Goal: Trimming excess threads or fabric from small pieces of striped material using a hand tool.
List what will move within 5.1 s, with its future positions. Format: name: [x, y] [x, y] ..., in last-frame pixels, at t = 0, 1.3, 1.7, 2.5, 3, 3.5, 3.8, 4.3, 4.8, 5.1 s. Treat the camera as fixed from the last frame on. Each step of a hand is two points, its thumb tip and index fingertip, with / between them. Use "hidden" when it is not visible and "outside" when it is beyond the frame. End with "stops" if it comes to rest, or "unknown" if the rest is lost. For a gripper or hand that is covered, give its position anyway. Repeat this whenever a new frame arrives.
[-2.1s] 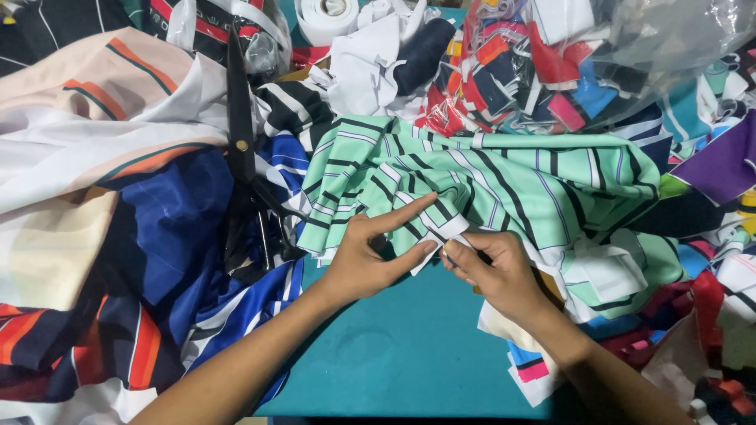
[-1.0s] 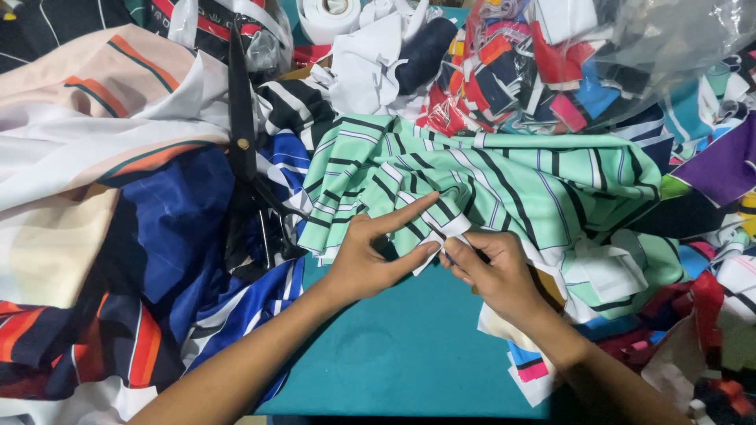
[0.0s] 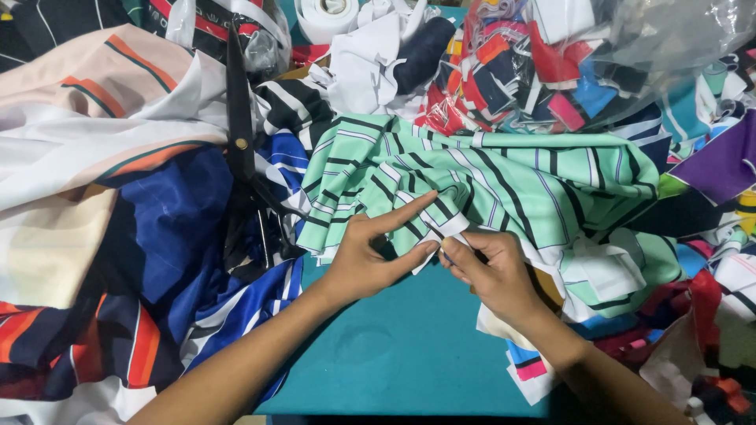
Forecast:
small thread snips: [455, 240] [455, 240] [459, 234] [450, 259] [460, 233] [456, 233] [453, 233] [454, 243] stops
left hand: [435, 250]/[437, 196] [441, 254]/[443, 194] [427, 229]/[417, 163] [409, 216]/[382, 182] [416, 221]/[420, 193] [419, 225]/[421, 192] [424, 223]/[421, 190] [431, 235]/[427, 191] [433, 239]/[430, 192] [435, 243]/[434, 193]
right hand: [444, 235]/[445, 272] [442, 237]/[441, 271] [449, 229]/[444, 263] [443, 260]/[440, 286] [462, 232]/[437, 239] [455, 235]/[433, 229] [451, 230]/[443, 266] [450, 229]/[445, 273] [448, 230]/[443, 272] [446, 230]/[448, 276]

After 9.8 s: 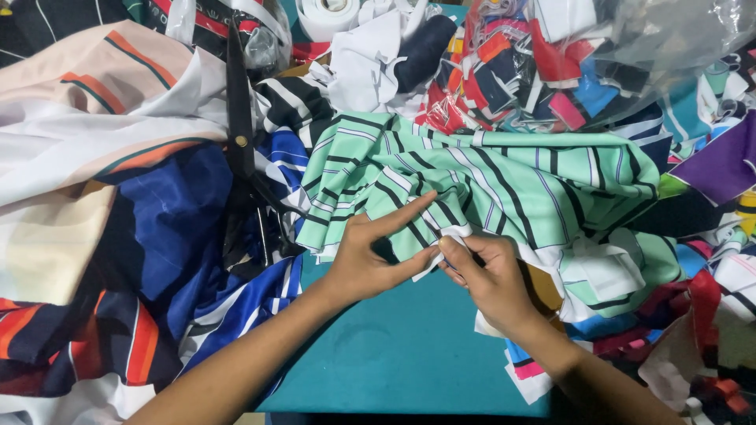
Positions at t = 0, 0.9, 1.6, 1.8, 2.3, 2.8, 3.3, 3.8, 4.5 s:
small thread snips: [451, 246] [457, 244] [457, 248] [457, 247] [460, 247] [464, 242] [456, 247] [458, 236] [463, 229]
left hand: [435, 251]/[438, 195] [430, 237]/[430, 187] [435, 243]/[440, 192] [434, 242]/[440, 192] [437, 250]/[440, 194] [417, 225]/[430, 188] [408, 212]/[411, 183] [417, 216]/[420, 190] [430, 225]/[425, 182]
right hand: [440, 236]/[446, 276] [445, 237]/[448, 271] [438, 239]/[440, 270] [439, 240]/[440, 271] [439, 241]/[446, 277] [446, 234]/[445, 268] [447, 247]/[436, 263] [456, 239]/[431, 235] [460, 234]/[440, 213]

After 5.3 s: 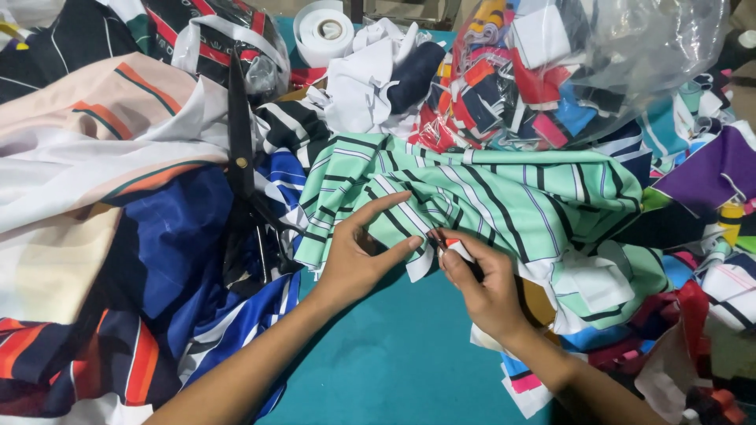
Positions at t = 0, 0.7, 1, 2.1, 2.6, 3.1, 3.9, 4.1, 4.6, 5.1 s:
left hand: [423, 240]/[411, 191] [416, 233]/[415, 202] [419, 237]/[418, 205] [426, 246]/[428, 212] [427, 247]/[428, 210] [428, 252]/[427, 209] [430, 257]/[429, 207] stops
right hand: [449, 249]/[435, 232] [442, 249]/[436, 231] [444, 252]/[438, 236] [441, 251]/[433, 241] [440, 252]/[433, 241] [440, 250]/[432, 247] [437, 247]/[432, 268] [439, 245]/[434, 271] [438, 243]/[440, 274] [441, 246]/[432, 265]

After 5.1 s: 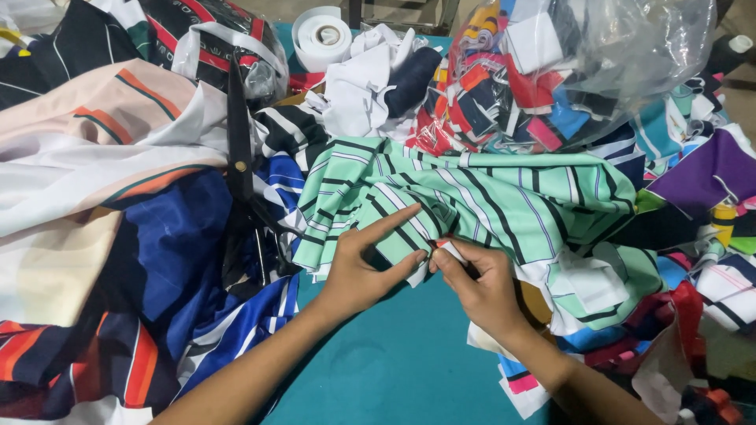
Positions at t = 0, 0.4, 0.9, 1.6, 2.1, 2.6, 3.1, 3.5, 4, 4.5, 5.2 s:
left hand: [427, 261]/[425, 208] [427, 258]/[422, 203] [427, 256]/[422, 200] [420, 247]/[412, 199] [419, 243]/[411, 197] [419, 246]/[408, 199] [421, 245]/[408, 196] [418, 247]/[401, 199] [417, 246]/[402, 204] [416, 245]/[406, 207] [415, 245]/[396, 217]
right hand: [438, 250]/[429, 268] [437, 252]/[427, 250] [437, 253]/[426, 250] [435, 255]/[425, 249] [437, 253]/[430, 245] [435, 256]/[428, 250] [436, 256]/[427, 254] [436, 257]/[428, 255] [438, 254]/[431, 251] [435, 255]/[427, 259] [434, 255]/[427, 264]

